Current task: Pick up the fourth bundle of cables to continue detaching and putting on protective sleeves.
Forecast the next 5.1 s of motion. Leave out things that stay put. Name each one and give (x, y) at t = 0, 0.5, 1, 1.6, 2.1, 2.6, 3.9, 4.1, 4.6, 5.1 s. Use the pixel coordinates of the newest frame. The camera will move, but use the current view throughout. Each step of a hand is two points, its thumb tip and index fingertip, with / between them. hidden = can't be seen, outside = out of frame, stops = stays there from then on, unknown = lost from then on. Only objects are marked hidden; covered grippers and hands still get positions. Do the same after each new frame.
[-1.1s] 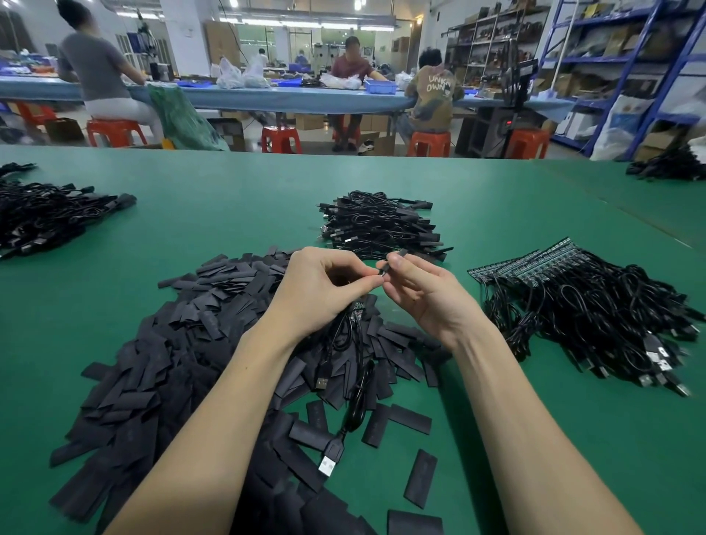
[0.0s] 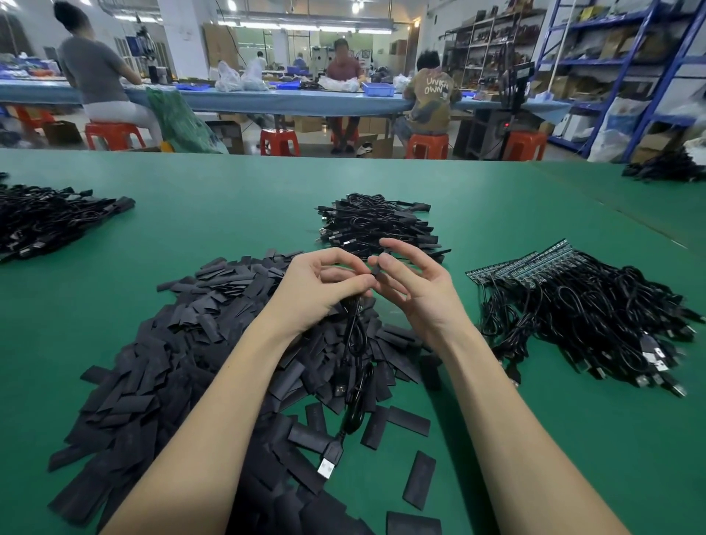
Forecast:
black USB cable with small circuit board: (354, 329) (352, 332) (361, 308) (379, 193) (376, 202) hidden hidden hidden hidden hidden
black USB cable with small circuit board: (356, 399) (356, 399) (356, 399) (356, 399) (356, 399) (356, 399) (349, 357) stops
flat black protective sleeve: (378, 268) (374, 268) (395, 253) (418, 187) (422, 203) hidden hidden hidden hidden hidden
flat black protective sleeve: hidden hidden hidden hidden hidden hidden (398, 283) (402, 253) stops
left hand: (374, 283)/(369, 274) (372, 281)/(364, 277) (391, 308)/(358, 276) (376, 194)/(376, 189) (361, 206)/(363, 203) (352, 261)/(360, 259) (364, 281)/(365, 274) (368, 280)/(370, 275) (370, 279)/(373, 277) (369, 280)/(375, 280)
right hand: (379, 260)/(379, 244) (375, 261)/(377, 245) (395, 247)/(400, 236) (411, 261)/(399, 272) (399, 270)/(389, 282) (356, 291)/(360, 294) (392, 276)/(401, 272) (409, 248)/(402, 244) (401, 251)/(399, 243) (398, 257)/(394, 247)

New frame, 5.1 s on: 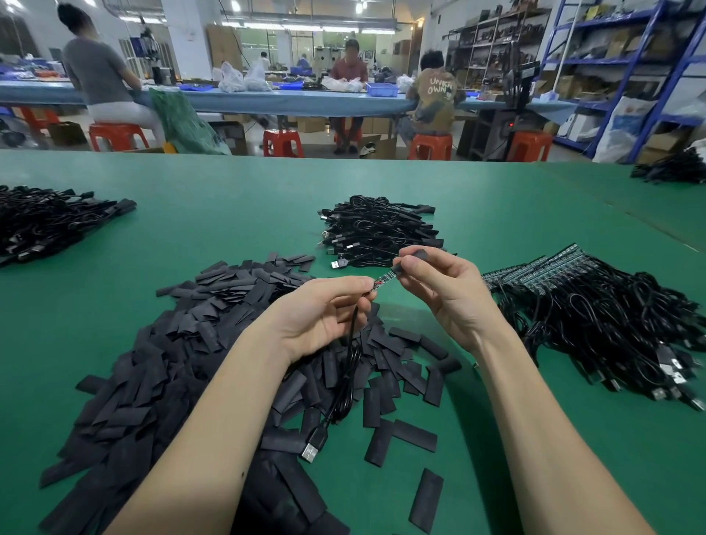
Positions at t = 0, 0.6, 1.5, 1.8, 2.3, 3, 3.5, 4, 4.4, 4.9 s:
black USB cable with small circuit board: (347, 371) (349, 371) (353, 353) (353, 352) (357, 350) (359, 345) (359, 344) (357, 345) (367, 328) (391, 213)
flat black protective sleeve: (410, 261) (399, 267) (399, 265) (399, 269) (399, 270) (388, 260) (387, 258) (385, 261) (405, 250) (433, 207)
left hand: (374, 288)/(380, 288) (374, 292)/(379, 289) (380, 290)/(383, 285) (385, 292)/(386, 284) (388, 292)/(379, 282) (383, 278)/(375, 271) (381, 279)/(371, 271) (378, 280)/(370, 274) (395, 317)/(375, 293) (385, 228)/(389, 218)
right hand: (403, 264)/(400, 253) (391, 275)/(386, 263) (397, 264)/(391, 264) (396, 269)/(386, 269) (393, 274)/(386, 272) (386, 253)/(390, 236) (386, 253)/(391, 239) (384, 256)/(391, 243) (405, 242)/(415, 235) (423, 265)/(421, 272)

